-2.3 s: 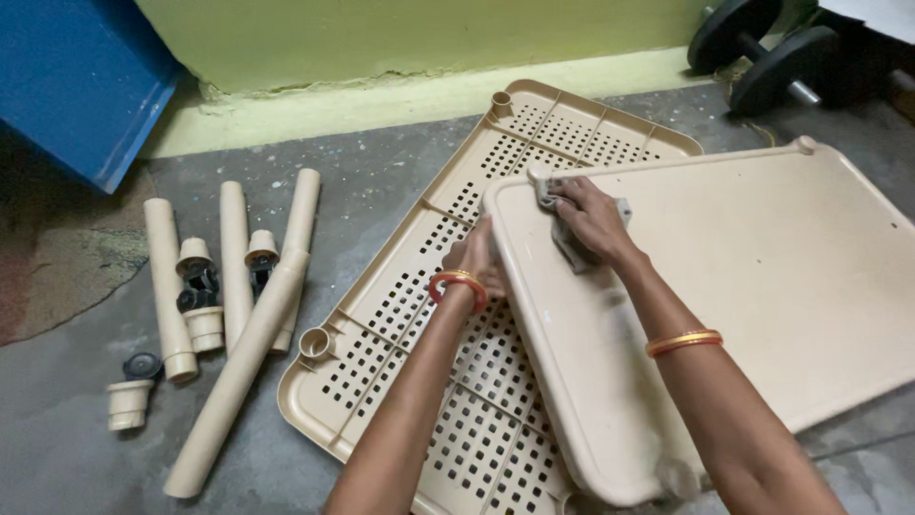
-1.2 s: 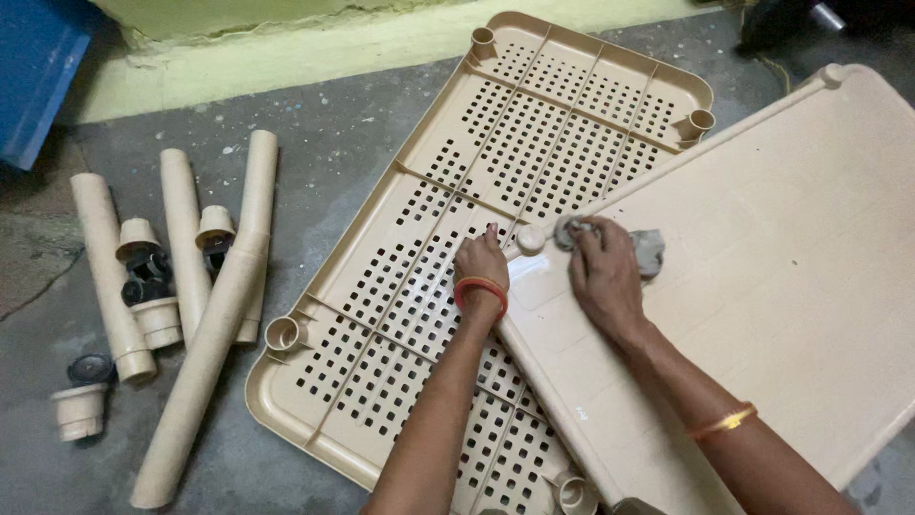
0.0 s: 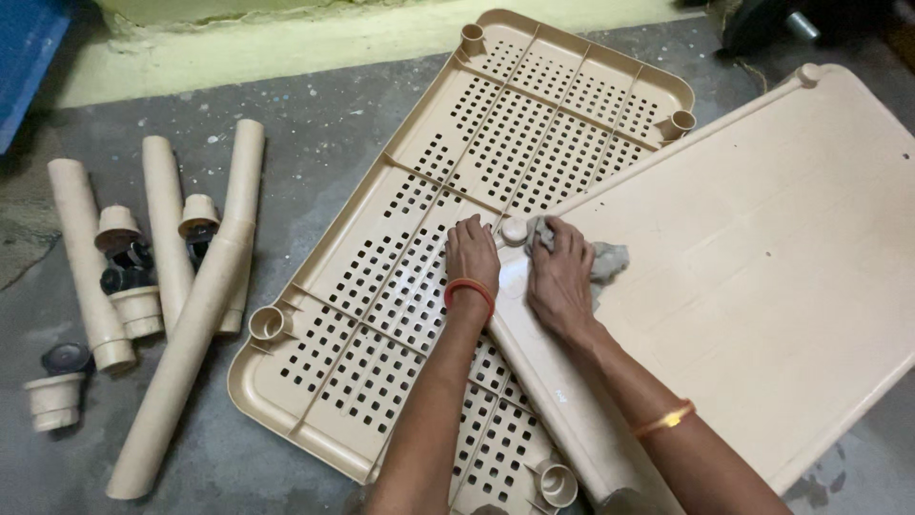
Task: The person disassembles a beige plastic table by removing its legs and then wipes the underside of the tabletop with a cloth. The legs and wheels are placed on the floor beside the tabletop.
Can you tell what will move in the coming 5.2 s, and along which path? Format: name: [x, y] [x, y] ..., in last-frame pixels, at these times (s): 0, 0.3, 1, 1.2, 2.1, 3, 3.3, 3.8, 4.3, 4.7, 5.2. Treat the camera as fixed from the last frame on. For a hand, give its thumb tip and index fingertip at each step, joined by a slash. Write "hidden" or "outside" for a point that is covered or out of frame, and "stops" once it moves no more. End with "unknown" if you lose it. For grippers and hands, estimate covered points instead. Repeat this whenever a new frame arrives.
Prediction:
grey cleaning cloth: [583, 259] [571, 248] [560, 252] [544, 239] [554, 243] [547, 235] [556, 252] [562, 267] [625, 220] [603, 216] [590, 260]
left hand: [488, 226]/[475, 216] [487, 227]/[475, 218] [482, 229]/[468, 217] stops
right hand: [540, 259]/[533, 239] [537, 254]/[522, 220] [522, 263]/[503, 240] [513, 222]/[503, 210] [503, 253]/[502, 234] [495, 202]/[499, 216] [504, 260]/[501, 234] [515, 273]/[506, 248] [585, 203]/[580, 191] [555, 199]/[552, 186] [549, 252]/[544, 227]

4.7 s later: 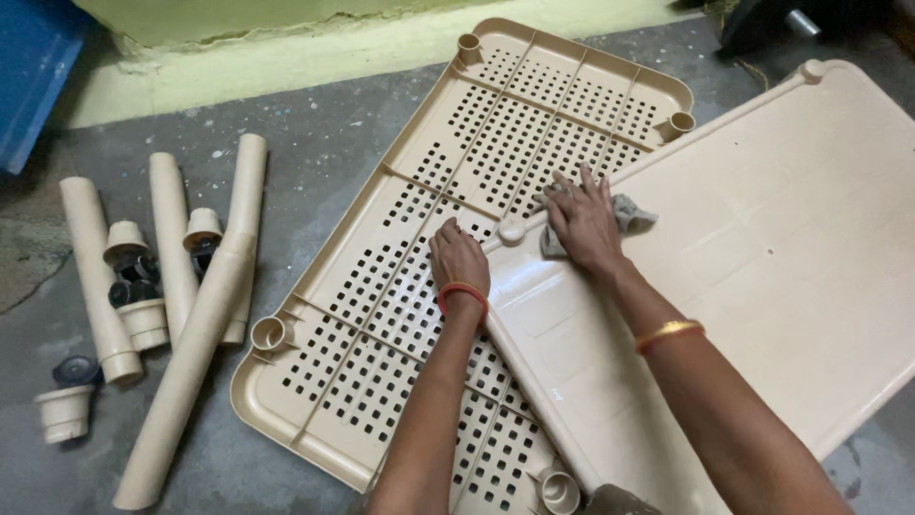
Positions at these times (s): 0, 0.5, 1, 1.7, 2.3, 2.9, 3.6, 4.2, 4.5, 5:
grey cleaning cloth: [595, 222] [582, 265] [575, 297] [589, 271] [635, 251] [618, 228] [658, 199] [614, 231] [628, 223] [636, 221]
left hand: [464, 231]/[452, 221] [465, 231]/[454, 222] [465, 232]/[454, 223] [466, 232]/[454, 222] [506, 244]/[541, 218] [509, 237]/[531, 217] [519, 238]/[531, 220] stops
right hand: [547, 205]/[544, 192] [540, 258]/[535, 233] [536, 300]/[522, 269] [551, 267]/[542, 237] [594, 236]/[589, 212] [577, 211]/[572, 185] [607, 169]/[609, 157] [577, 212]/[576, 184] [584, 212]/[583, 181] [592, 200]/[592, 174]

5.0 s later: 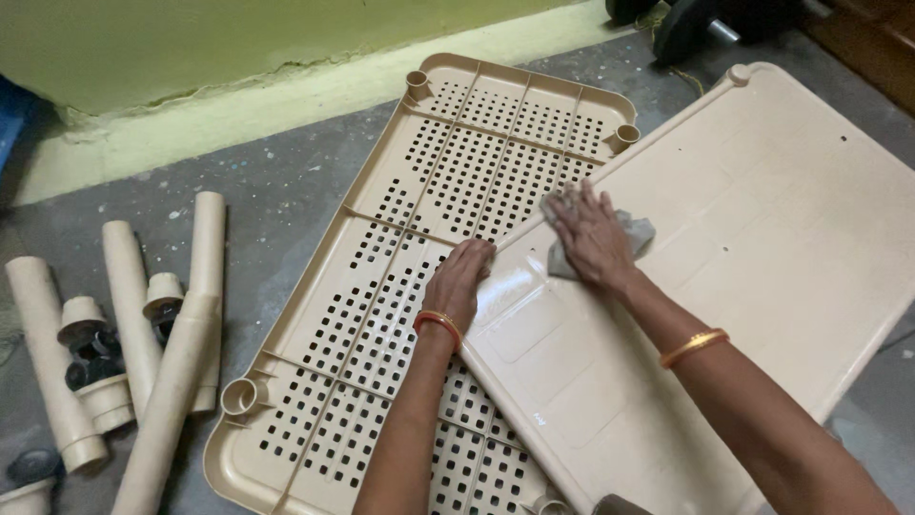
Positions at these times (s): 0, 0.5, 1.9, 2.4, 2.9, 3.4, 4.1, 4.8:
grey cleaning cloth: [598, 236] [630, 257] [582, 248] [577, 252] [584, 267] [593, 274] [586, 269] [592, 275]
right hand: [552, 221]/[549, 195] [585, 232]/[594, 229] [539, 237]/[539, 245] [537, 245]/[540, 246] [531, 261]/[539, 257] [542, 261]/[543, 257] [541, 262]/[533, 254] [549, 271]/[536, 264]

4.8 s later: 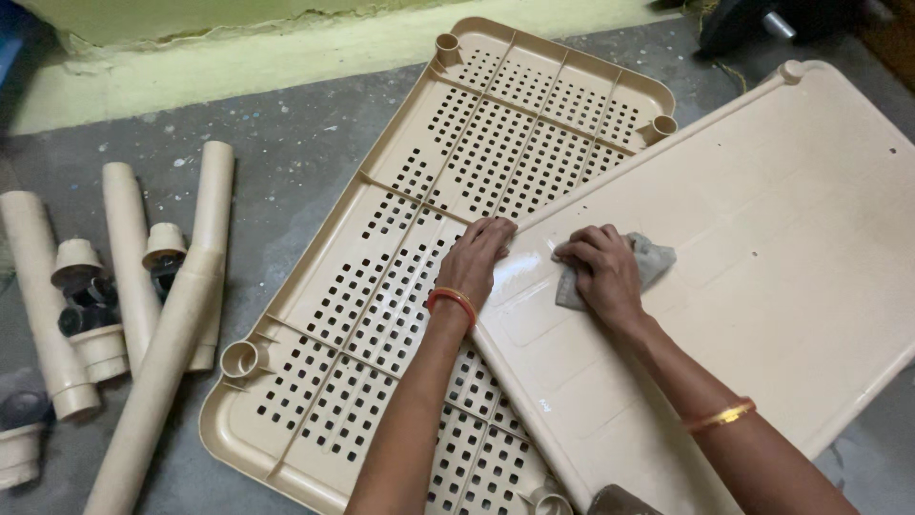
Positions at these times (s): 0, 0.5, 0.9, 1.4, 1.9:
grey cleaning cloth: [616, 267] [618, 281] [623, 287] [626, 285] [625, 301]
right hand: [571, 259]/[558, 251] [573, 275]/[565, 269] [581, 280]/[569, 273] [575, 276]/[574, 269] [578, 285]/[574, 275]

